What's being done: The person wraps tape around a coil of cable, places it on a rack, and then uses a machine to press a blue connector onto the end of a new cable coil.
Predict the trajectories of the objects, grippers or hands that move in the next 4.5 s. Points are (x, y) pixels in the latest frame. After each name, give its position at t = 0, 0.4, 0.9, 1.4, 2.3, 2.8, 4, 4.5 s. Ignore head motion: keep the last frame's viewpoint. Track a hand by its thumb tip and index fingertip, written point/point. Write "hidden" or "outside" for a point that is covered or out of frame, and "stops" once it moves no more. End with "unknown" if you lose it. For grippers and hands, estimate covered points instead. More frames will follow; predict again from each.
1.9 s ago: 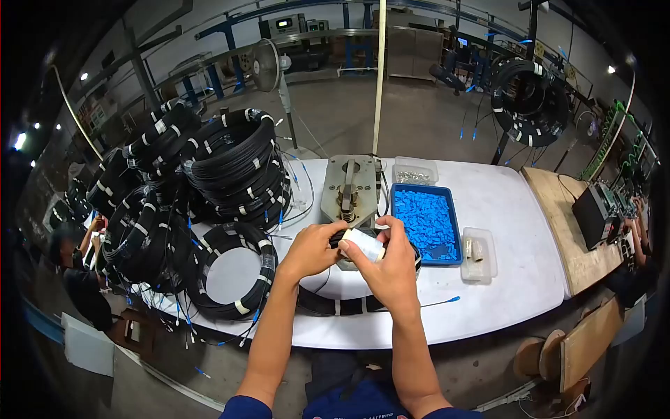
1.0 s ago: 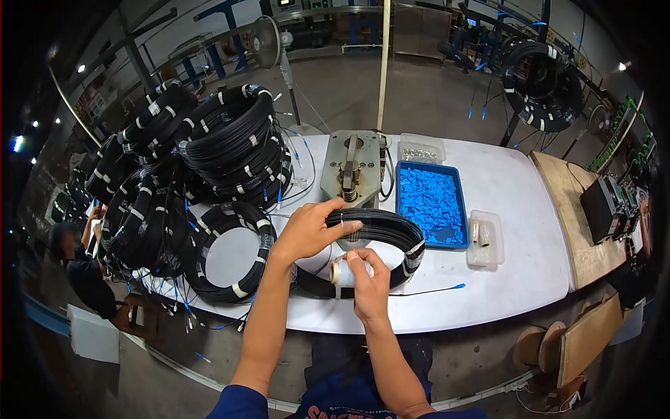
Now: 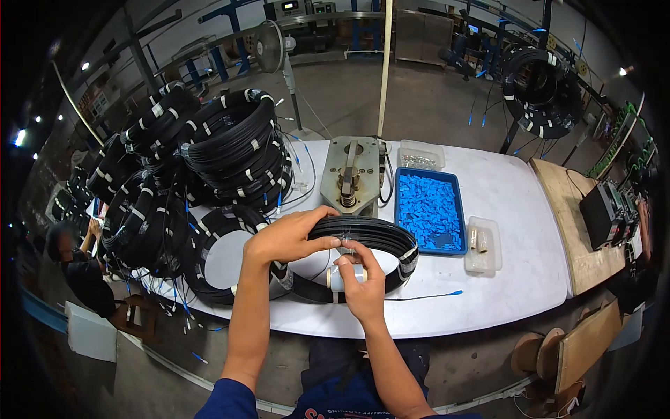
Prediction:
black cable coil: (361, 233) (357, 228) (356, 228) (363, 230) (361, 236) (361, 247) (359, 246) (353, 242)
roll of clear tape: (344, 277) (344, 271) (347, 270) (349, 267) (356, 257) (359, 224) (358, 216) (356, 206)
left hand: (335, 245)/(336, 218) (331, 237)/(321, 216) (333, 228)/(326, 224) (341, 228)/(340, 216) (354, 252)/(340, 225) (356, 266)/(342, 236) (350, 221)/(352, 211) (345, 214)/(348, 202)
right hand: (341, 261)/(344, 244) (342, 255)/(343, 239) (345, 253)/(345, 240) (349, 256)/(343, 256) (346, 258)/(348, 240) (355, 231)/(364, 210) (348, 310)/(349, 290) (345, 223)/(358, 216)

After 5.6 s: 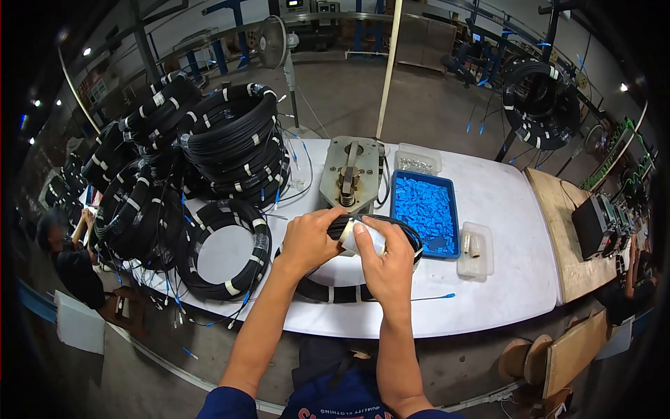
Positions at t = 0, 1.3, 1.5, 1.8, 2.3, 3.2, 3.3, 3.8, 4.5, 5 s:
black cable coil: (356, 257) (363, 236) (365, 234) (363, 243) (366, 249) (370, 253) (371, 252) (372, 236) stops
roll of clear tape: (362, 238) (350, 284) (352, 289) (353, 276) hidden hidden hidden hidden (371, 250) (372, 262)
left hand: (349, 237)/(345, 216) (349, 255)/(337, 219) (350, 251)/(336, 221) (349, 265)/(342, 224) (360, 263)/(343, 234) (354, 255)/(350, 237) (355, 253)/(350, 235) (365, 249)/(350, 217) (355, 239)/(345, 218) (342, 247)/(345, 222)
right hand: (357, 228)/(366, 224) (351, 269)/(349, 271) (351, 274)/(349, 274) (349, 267)/(348, 265) (348, 242)/(356, 232) (356, 250)/(363, 247) (358, 250)/(366, 244) (362, 252)/(373, 234) (357, 261)/(368, 243) (384, 287)/(399, 281)

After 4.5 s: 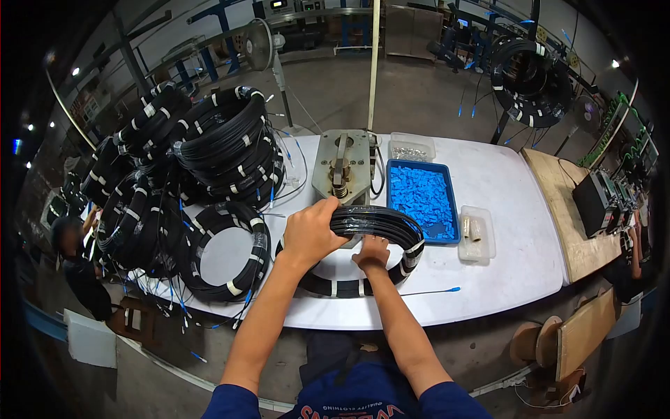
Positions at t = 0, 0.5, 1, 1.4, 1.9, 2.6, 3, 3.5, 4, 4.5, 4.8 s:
black cable coil: (364, 223) (362, 226) (345, 225) (341, 231) (363, 247) (364, 232) (371, 240) (376, 249) (381, 238) (365, 243) (367, 232)
left hand: (349, 229)/(336, 209) (336, 238)/(337, 213) (304, 244)/(302, 232) (300, 255)/(297, 242) (328, 281)/(326, 227) (322, 256)/(320, 228) (322, 283)/(312, 254) (320, 281)/(306, 268) (346, 253)/(346, 229) (323, 262)/(314, 239) (349, 263)/(338, 214)
right hand: (356, 253)/(366, 234) (381, 276)/(395, 268) (389, 254)/(403, 230) (395, 265)/(400, 253) (420, 255)/(419, 237) (399, 272)/(410, 255) (427, 263)/(434, 257) (415, 250)/(420, 230) (421, 258)/(431, 233) (415, 265)/(422, 242) (415, 254)/(417, 228)

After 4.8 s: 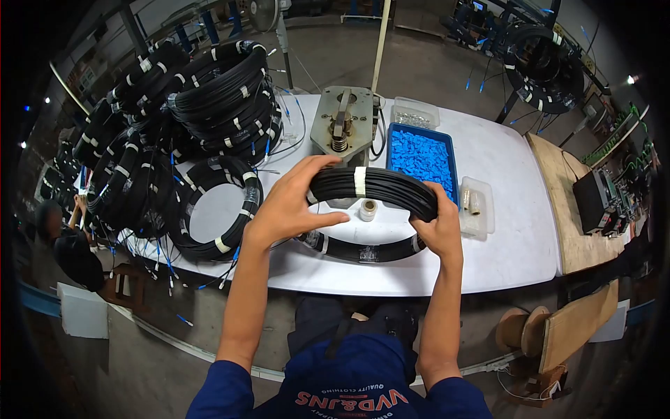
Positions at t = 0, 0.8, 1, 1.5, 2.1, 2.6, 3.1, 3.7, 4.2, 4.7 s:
black cable coil: (366, 188) (385, 188) (394, 187) (399, 181) (406, 174) (406, 180) (407, 181) (409, 188) stops
roll of clear tape: (367, 209) (367, 209) (367, 209) (375, 208) (392, 204) (397, 208) (394, 220) (391, 212) (388, 208) (396, 208)
left hand: (347, 216)/(338, 162) (359, 201)/(364, 180) (372, 197)/(381, 170) (380, 181)/(389, 166) (384, 193)/(400, 168) (388, 202)/(390, 192) (392, 198)/(391, 187) (403, 193)/(402, 171) (405, 190)/(404, 174) (407, 192)/(405, 177)
right hand: (415, 215)/(420, 188) (369, 224)/(387, 203) (365, 223)/(380, 200) (372, 216)/(376, 204) (387, 218)/(391, 193) (388, 218)/(398, 196) (391, 213)/(395, 204) (396, 202)/(394, 188) (394, 210)/(390, 190) (384, 209)/(390, 193)

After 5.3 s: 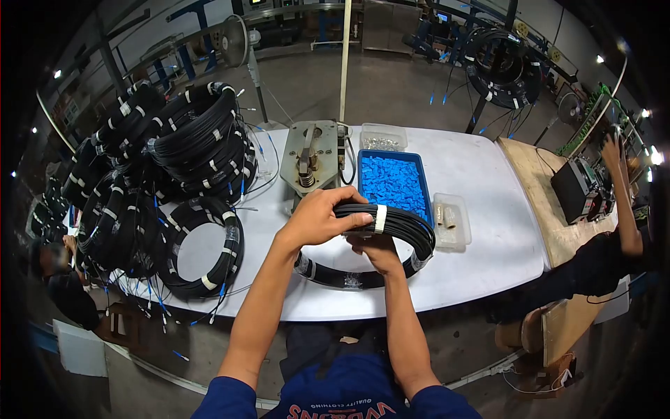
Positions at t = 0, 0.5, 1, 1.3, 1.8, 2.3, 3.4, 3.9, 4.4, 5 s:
black cable coil: (373, 221) (372, 226) (366, 227) (363, 220) (366, 219) (357, 231) (372, 212) (373, 214) (365, 216) (367, 227)
roll of clear tape: (361, 239) (364, 200) (358, 201) (353, 196) (355, 191) (356, 203) (361, 252) (361, 260) (361, 261) (360, 277)
left hand: (367, 221)/(360, 208) (367, 233)/(360, 199) (365, 232)/(355, 187) (361, 225)/(352, 182) (365, 225)/(348, 169) (351, 217)/(344, 174) (367, 215)/(358, 198) (363, 222)/(362, 201) (348, 224)/(358, 200) (351, 233)/(364, 212)
right hand: (346, 241)/(350, 226) (364, 208)/(371, 185) (359, 208)/(361, 185) (356, 278)/(351, 264) (363, 196)/(361, 195) (367, 201)/(365, 188) (363, 242)/(366, 222) (363, 249)/(365, 227) (361, 247)/(358, 244) (359, 268)/(357, 265)

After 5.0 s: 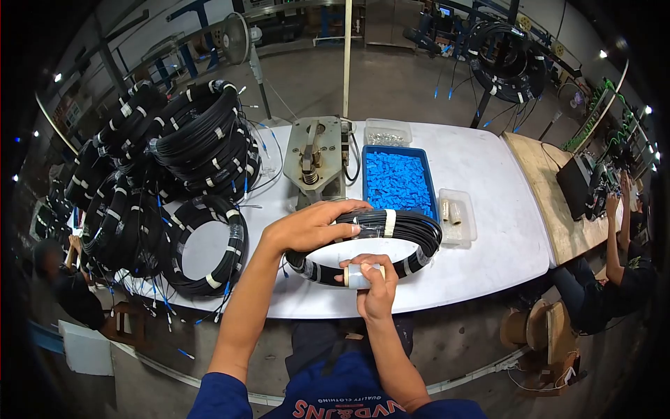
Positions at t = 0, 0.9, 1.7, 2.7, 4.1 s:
black cable coil: (372, 225) (384, 224) (372, 215) (372, 215) (364, 210)
roll of clear tape: (364, 275) hidden (367, 195) hidden (353, 242)
left hand: (355, 231)/(368, 210) (376, 237)/(367, 209) (366, 227)/(352, 203) (360, 217)/(354, 204) (337, 231)/(331, 201)
right hand: (363, 266)/(362, 264) (370, 216)/(374, 209) (350, 197)/(362, 185) (336, 223)/(341, 216) (397, 223)/(402, 189)

